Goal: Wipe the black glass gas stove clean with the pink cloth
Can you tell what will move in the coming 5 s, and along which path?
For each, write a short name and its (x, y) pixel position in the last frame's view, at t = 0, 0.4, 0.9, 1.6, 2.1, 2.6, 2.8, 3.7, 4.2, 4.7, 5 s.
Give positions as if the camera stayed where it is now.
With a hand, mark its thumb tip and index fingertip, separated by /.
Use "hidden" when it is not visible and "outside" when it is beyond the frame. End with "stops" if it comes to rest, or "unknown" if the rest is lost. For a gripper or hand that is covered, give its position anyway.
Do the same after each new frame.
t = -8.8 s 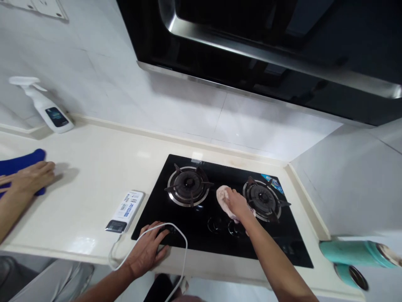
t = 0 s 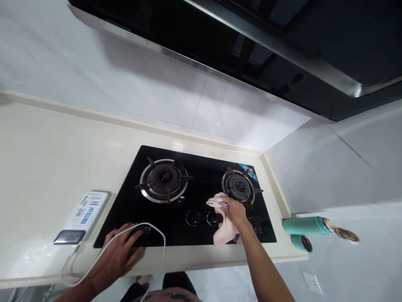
pink cloth: (224, 218) (207, 194) (208, 204) (185, 217) (199, 224) (211, 230) (237, 231) (201, 249) (159, 265) (169, 225) (146, 211)
left hand: (140, 246)/(142, 232) (139, 247)/(142, 233) (140, 247)/(143, 233) (141, 242)/(143, 229) (141, 243)/(142, 229) (139, 244)/(140, 230) (138, 244)/(140, 230) (141, 245)/(144, 228) (112, 251)/(115, 232) (104, 259)/(102, 242) (105, 262)/(101, 244)
right hand: (221, 207)/(218, 198) (206, 180)/(207, 170) (187, 203)/(189, 191) (168, 253)/(166, 236) (198, 254)/(204, 223) (212, 247)/(215, 230) (237, 240)/(240, 228) (195, 255)/(199, 242) (163, 256)/(166, 243) (159, 239)/(158, 225) (135, 228)/(131, 210)

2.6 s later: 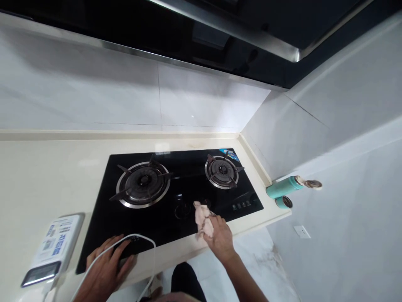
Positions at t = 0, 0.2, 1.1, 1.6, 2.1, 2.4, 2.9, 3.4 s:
pink cloth: (203, 219) (228, 212) (196, 240) (154, 269) (159, 229) (131, 222) (159, 228) (186, 235)
left hand: (131, 256)/(129, 242) (130, 257)/(129, 243) (133, 257)/(133, 239) (99, 274)/(98, 254) (91, 285)/(83, 269) (92, 287)/(83, 271) (79, 291)/(77, 270) (112, 261)/(115, 250)
right hand: (207, 234)/(207, 218) (229, 220)/(230, 209) (191, 247)/(194, 234) (156, 259)/(158, 246) (151, 244)/(148, 231) (122, 243)/(113, 226) unknown

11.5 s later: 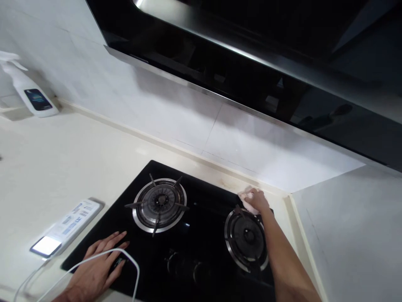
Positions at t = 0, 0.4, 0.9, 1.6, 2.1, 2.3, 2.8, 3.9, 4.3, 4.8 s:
pink cloth: hidden (232, 193) (212, 207) (216, 208) (189, 183) (176, 176) (138, 181) (180, 188) (194, 190) (203, 244)
left hand: (122, 260)/(128, 245) (123, 259)/(129, 245) (123, 259)/(130, 245) (123, 262)/(132, 247) (122, 266)/(133, 249) (122, 269)/(133, 250) (121, 272)/(134, 250) (122, 270)/(134, 250) (123, 263)/(132, 247) (124, 258)/(131, 243)

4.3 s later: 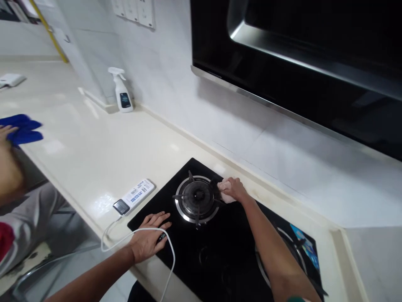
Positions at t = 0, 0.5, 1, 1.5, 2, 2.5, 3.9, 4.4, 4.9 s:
pink cloth: (226, 191) (231, 246) (241, 253) (255, 284) outside outside (227, 222) (221, 229) (225, 224)
left hand: (164, 235)/(171, 225) (165, 232)/(171, 222) (167, 231)/(172, 221) (169, 230)/(174, 221) (170, 230)/(175, 221) (170, 232)/(175, 221) (244, 242)/(251, 234) (241, 261)/(240, 254) (237, 235)/(240, 230)
right hand: (224, 192)/(227, 182) (228, 247)/(233, 234) (244, 256)/(246, 245) (262, 295)/(265, 286) outside outside outside outside outside

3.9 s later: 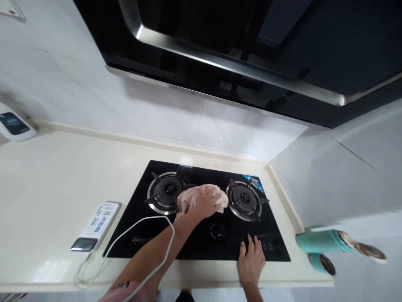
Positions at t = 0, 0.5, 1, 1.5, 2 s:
pink cloth: (202, 199) (200, 207) (202, 201) (194, 218) (170, 246)
left hand: (219, 204)/(222, 196) (222, 219)/(220, 215) (213, 203)/(214, 198) (199, 221)/(206, 213) (175, 253)/(181, 243)

